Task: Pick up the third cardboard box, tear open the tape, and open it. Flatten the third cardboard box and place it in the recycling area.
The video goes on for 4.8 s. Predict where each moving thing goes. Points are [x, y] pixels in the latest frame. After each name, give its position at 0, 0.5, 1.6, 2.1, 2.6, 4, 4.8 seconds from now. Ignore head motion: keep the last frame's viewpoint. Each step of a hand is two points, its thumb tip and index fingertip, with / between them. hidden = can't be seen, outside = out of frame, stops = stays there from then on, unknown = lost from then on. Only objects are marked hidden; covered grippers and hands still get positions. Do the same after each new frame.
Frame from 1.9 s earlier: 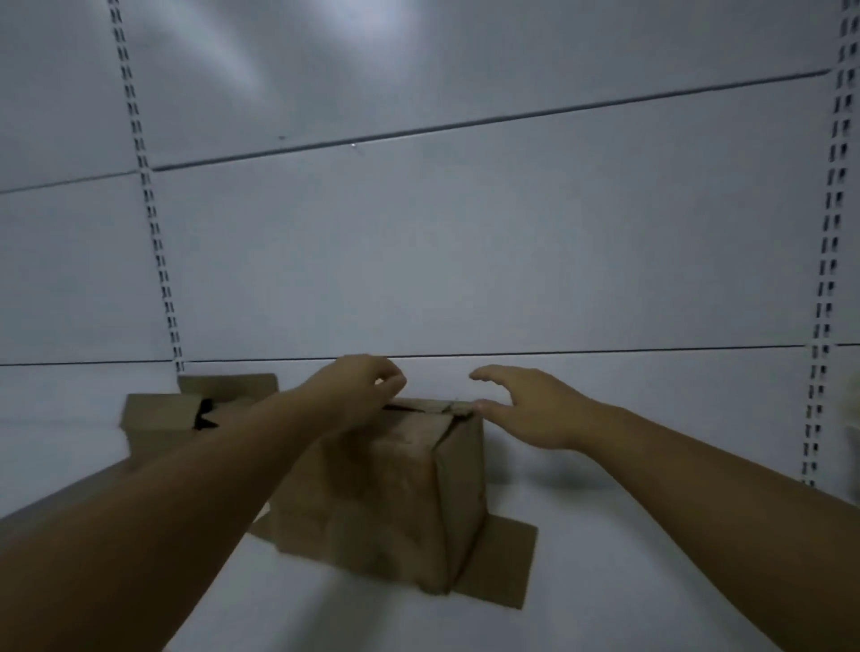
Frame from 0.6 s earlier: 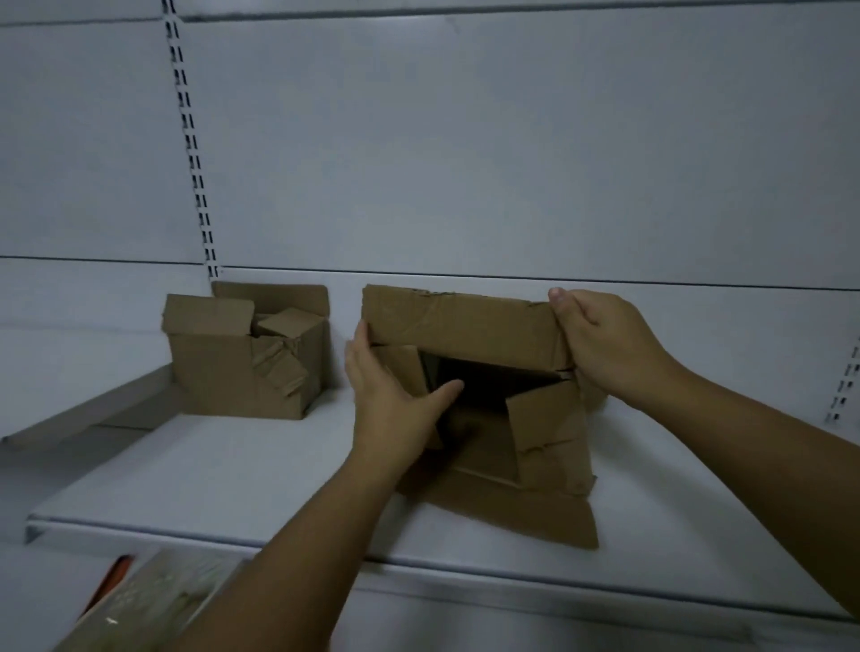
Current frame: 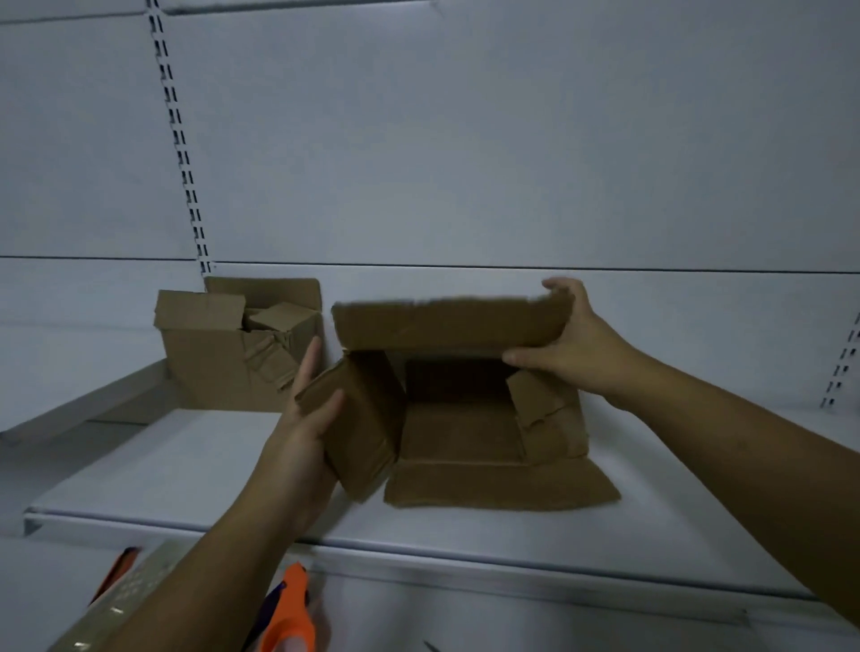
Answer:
stained cardboard box: [457, 403] [470, 415] [737, 315] hidden hidden outside outside
left hand: [352, 393]/[328, 336] [310, 403]/[349, 385] [534, 270]/[533, 270] outside outside outside outside
right hand: [498, 353]/[530, 285] [538, 361]/[497, 359] outside unknown

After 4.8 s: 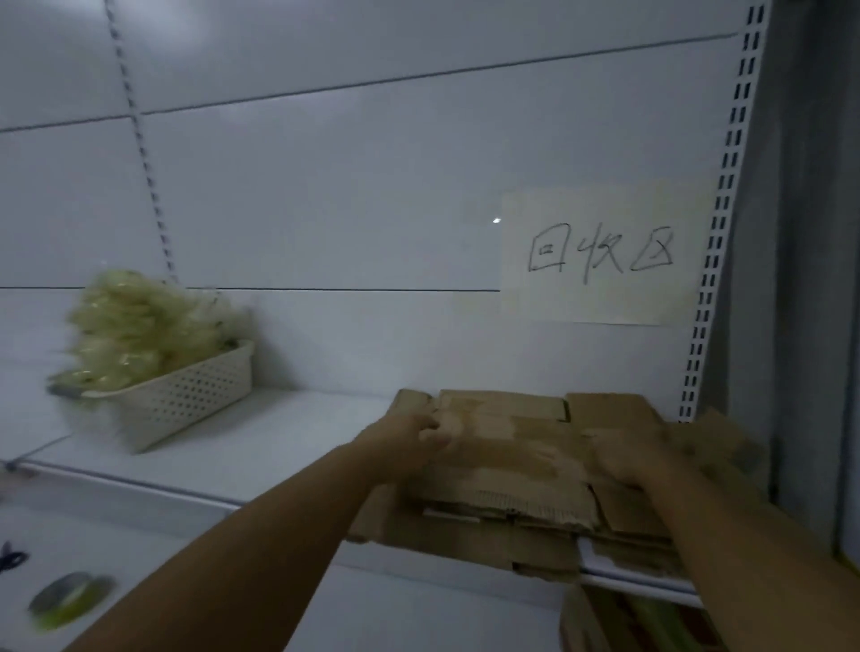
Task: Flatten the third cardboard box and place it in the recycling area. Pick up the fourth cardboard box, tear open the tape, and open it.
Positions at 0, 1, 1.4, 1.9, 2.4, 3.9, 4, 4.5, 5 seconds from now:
left hand: [444, 432]/[439, 430] outside outside outside outside outside outside outside outside
right hand: [593, 433]/[607, 423] outside outside outside outside outside outside outside outside

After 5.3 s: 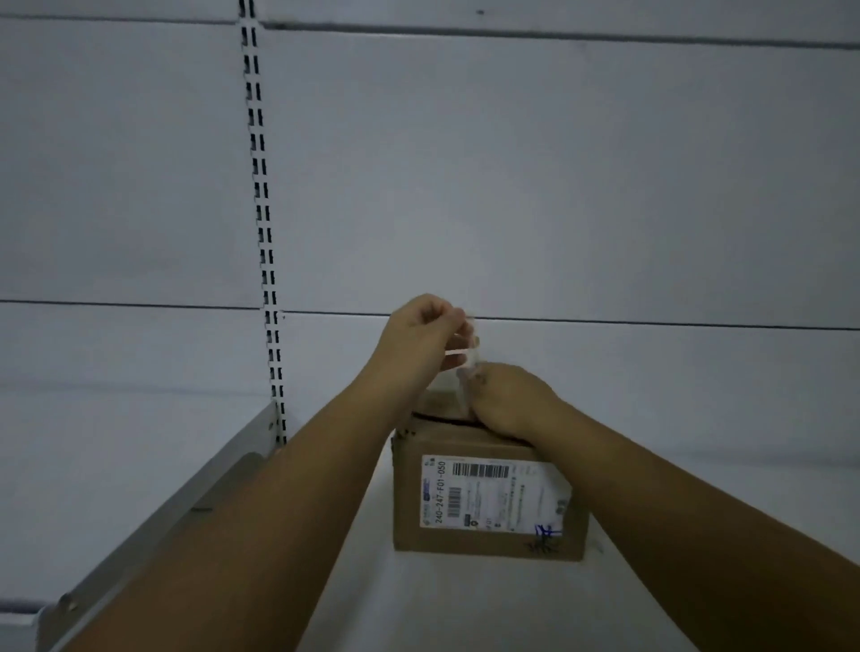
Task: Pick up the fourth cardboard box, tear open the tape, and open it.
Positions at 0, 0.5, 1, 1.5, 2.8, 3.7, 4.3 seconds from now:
small cardboard box with shipping label: [486, 484] [512, 480] [553, 484] [702, 489] [702, 489] [702, 489] [550, 494]
strip of clear tape: [468, 360] [534, 349] [669, 461] [800, 379] outside hidden hidden
left hand: [457, 312]/[465, 323] [493, 339]/[462, 328] [535, 385]/[527, 379] [766, 424]/[782, 373] outside [632, 333]/[596, 328] [505, 457]/[500, 446]
right hand: [460, 373]/[464, 392] [547, 330]/[548, 345] [668, 427]/[665, 442] [799, 378]/[789, 379] outside [717, 396]/[680, 360] [529, 403]/[531, 397]

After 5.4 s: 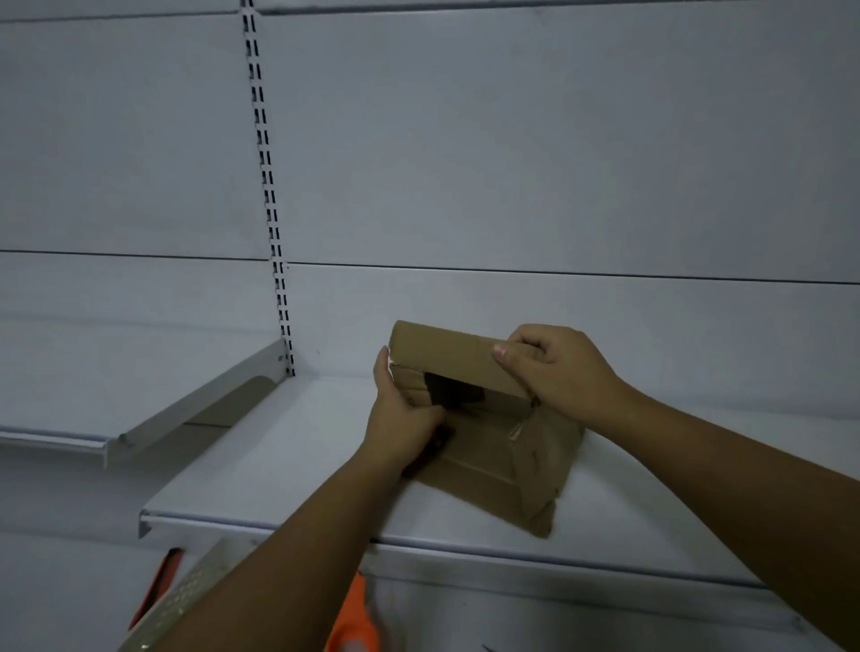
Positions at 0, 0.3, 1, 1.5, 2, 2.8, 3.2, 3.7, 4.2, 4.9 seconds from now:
small cardboard box with shipping label: [484, 419] [484, 422] [461, 432] [458, 460] [463, 488] [463, 485] [450, 491] [442, 481] [450, 457] [468, 476]
left hand: [450, 410]/[401, 336] [380, 451]/[393, 373] [401, 372]/[398, 343] [417, 455]/[448, 407] [454, 419]/[447, 396] [445, 417]/[441, 390] [438, 429]/[434, 387] [487, 406]/[467, 401] [461, 369]/[456, 399] [488, 459]/[487, 430]
right hand: [494, 344]/[501, 365] [491, 349]/[519, 394] [455, 429]/[429, 400] [514, 414]/[518, 424] [515, 445]/[503, 458] [466, 447]/[470, 434] [506, 428]/[502, 430] [460, 357]/[468, 371] [475, 389]/[487, 373] [546, 358]/[553, 360]

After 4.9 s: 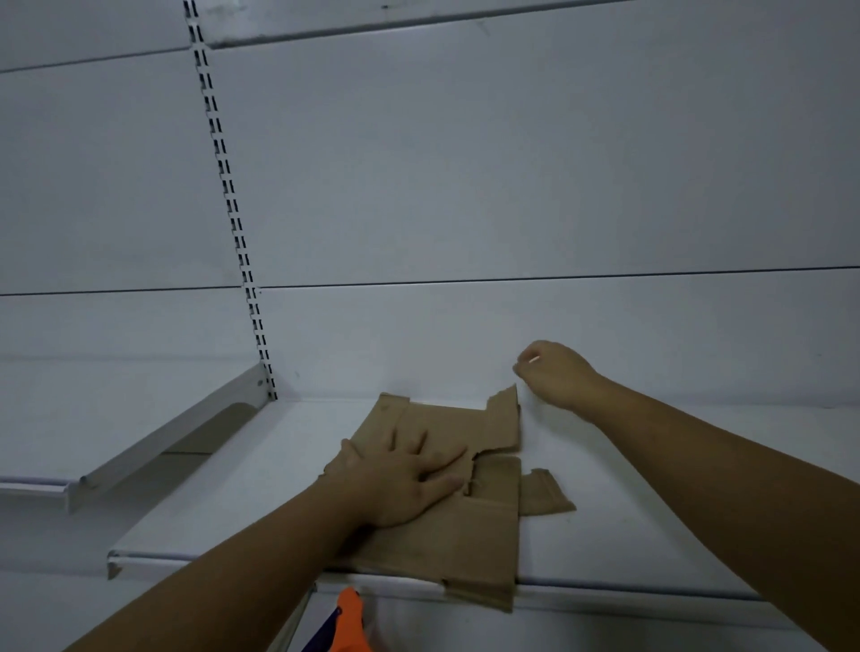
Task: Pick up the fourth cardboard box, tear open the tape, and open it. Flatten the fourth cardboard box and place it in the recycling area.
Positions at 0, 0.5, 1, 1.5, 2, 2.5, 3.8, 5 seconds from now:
small cardboard box with shipping label: [430, 497] [429, 510] [378, 403] [688, 399] outside hidden outside outside
left hand: [461, 475]/[462, 444] [448, 493]/[453, 461] [293, 403]/[215, 377] [585, 373]/[580, 381] outside outside outside outside
right hand: [518, 366]/[528, 367] [460, 448]/[473, 392] [460, 317]/[467, 320] [852, 380]/[853, 401] unknown

